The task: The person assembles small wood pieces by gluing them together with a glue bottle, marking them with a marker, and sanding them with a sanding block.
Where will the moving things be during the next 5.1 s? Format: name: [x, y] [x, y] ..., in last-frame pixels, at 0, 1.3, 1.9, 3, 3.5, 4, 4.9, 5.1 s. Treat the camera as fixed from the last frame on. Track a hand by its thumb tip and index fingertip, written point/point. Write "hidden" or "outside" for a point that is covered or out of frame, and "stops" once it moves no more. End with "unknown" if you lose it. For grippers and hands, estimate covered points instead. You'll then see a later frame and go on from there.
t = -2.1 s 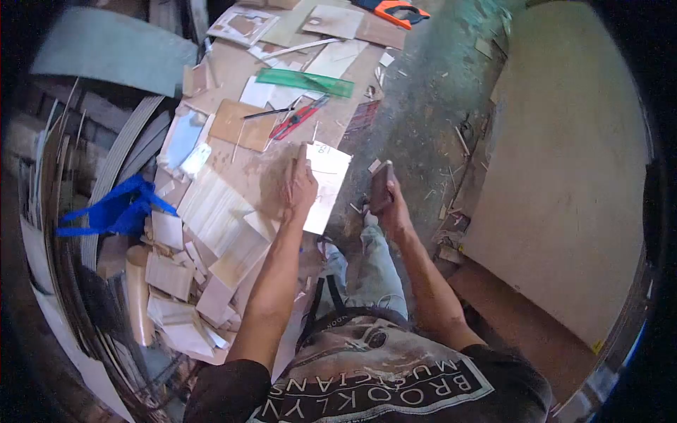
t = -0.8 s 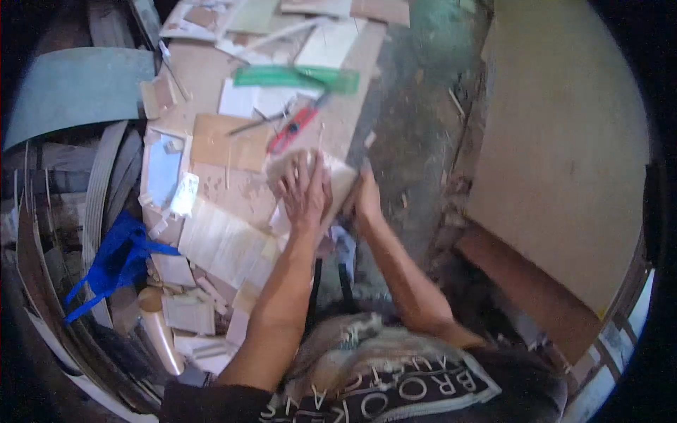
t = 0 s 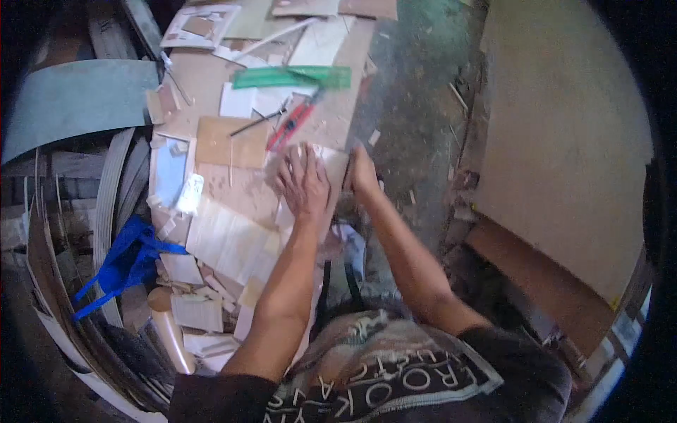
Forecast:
sanding block: [351, 167] [347, 185] [349, 163] [333, 218] [392, 136] [337, 212] [352, 164] [351, 158]
left hand: [321, 179]/[311, 159] [317, 164]/[313, 140] [299, 163]/[294, 140] [295, 163]/[291, 142] [308, 167]/[302, 151] [318, 172]/[307, 155] stops
right hand: [356, 150]/[348, 154] [356, 161]/[350, 165] [353, 192]/[348, 161] [348, 238]/[329, 219] [383, 146]/[391, 129] [332, 222]/[339, 196] [350, 168]/[356, 150] [350, 160]/[353, 145]

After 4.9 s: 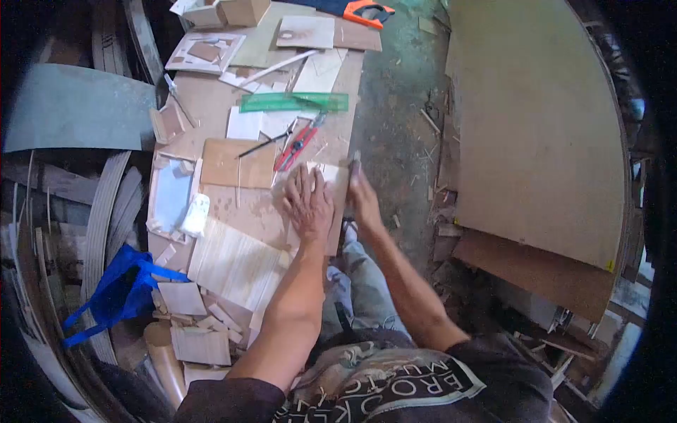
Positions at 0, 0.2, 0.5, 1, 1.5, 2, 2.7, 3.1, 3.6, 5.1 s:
thin notched plywood panel marked 18: [320, 208] [320, 208] [319, 208] [322, 211] [322, 210] [321, 209] [332, 216] [328, 218] [326, 214] [334, 333]
sanding block: [354, 178] [353, 172] [352, 191] [359, 219] [341, 235] [348, 212] [381, 244] [412, 212] [332, 137] [267, 157]
thin wood strip: [238, 187] [238, 187] [238, 187] [238, 187] [238, 187] [238, 187] [238, 187] [238, 187] [238, 187] [302, 323]
left hand: [325, 185]/[314, 168] [326, 188]/[315, 170] [325, 184]/[315, 167] [313, 190]/[316, 172] [308, 187]/[314, 168] [334, 195]/[313, 169] [338, 194]/[311, 174] [339, 198]/[309, 175] [351, 202]/[315, 177] [309, 354]/[294, 338]
right hand: [354, 180]/[356, 166] [355, 173]/[353, 161] [354, 200]/[356, 182] [352, 244]/[362, 217] [351, 254]/[335, 236] [343, 219]/[348, 198] [391, 238]/[376, 238] [410, 218]/[412, 197] [340, 160]/[338, 124] [293, 341]/[274, 326]

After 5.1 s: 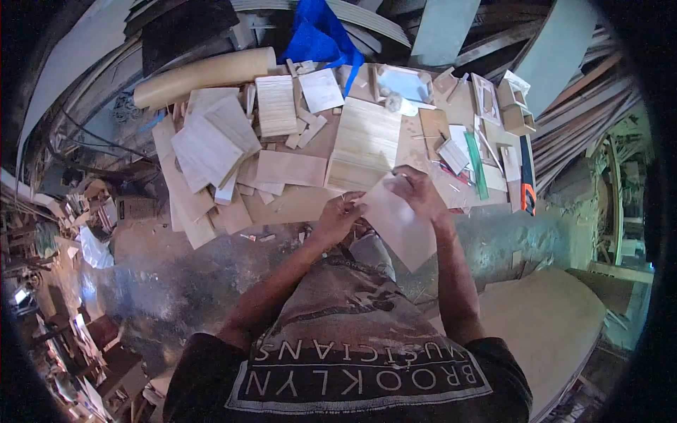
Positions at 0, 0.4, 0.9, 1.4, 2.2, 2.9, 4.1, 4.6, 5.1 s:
thin notched plywood panel marked 18: [400, 220] [363, 188] [356, 172] [356, 172] [356, 171] [355, 171] [353, 175] [361, 174] [366, 172]
thin wood strip: [358, 200] [351, 195] [344, 191] [342, 191] [350, 192] hidden [357, 197] stops
left hand: [364, 206]/[363, 192] [331, 193]/[333, 192] [327, 189]/[324, 178] [327, 188]/[324, 180] [332, 181]/[324, 164] [328, 175]/[324, 170] [332, 187]/[324, 182] stops
right hand: [391, 187]/[394, 171] [372, 213]/[368, 160] [367, 196]/[348, 157] [365, 197]/[349, 157] [364, 199]/[346, 160] [359, 202]/[348, 156] [355, 194]/[347, 154] [383, 206]/[377, 175] [393, 204]/[394, 188]

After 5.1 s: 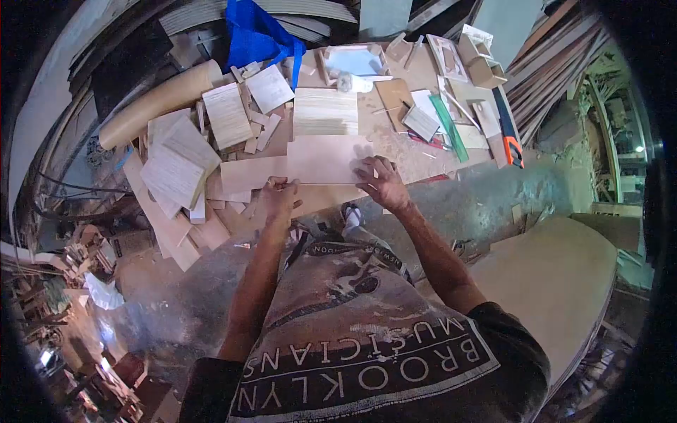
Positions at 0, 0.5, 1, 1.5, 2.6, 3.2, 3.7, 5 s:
left hand: [299, 181]/[289, 182] [297, 182]/[286, 180] [291, 179]/[279, 163] [297, 174]/[284, 156] [297, 169]/[291, 149] [305, 165]/[302, 162] [353, 175]/[312, 158] [351, 171]/[295, 155]
right hand: [361, 187]/[357, 170] [363, 184]/[363, 166] [363, 166]/[366, 165] [362, 167]/[365, 155] [363, 162]/[361, 148] [361, 168]/[366, 173] [374, 208]/[380, 176] [360, 143]/[353, 131]

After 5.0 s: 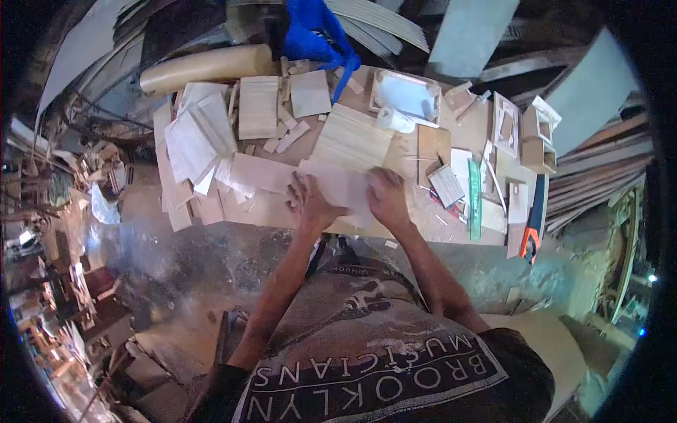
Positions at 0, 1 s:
left hand: [351, 212]/[305, 174] [317, 197]/[293, 171]
right hand: [370, 189]/[368, 174] [316, 152]/[316, 128]

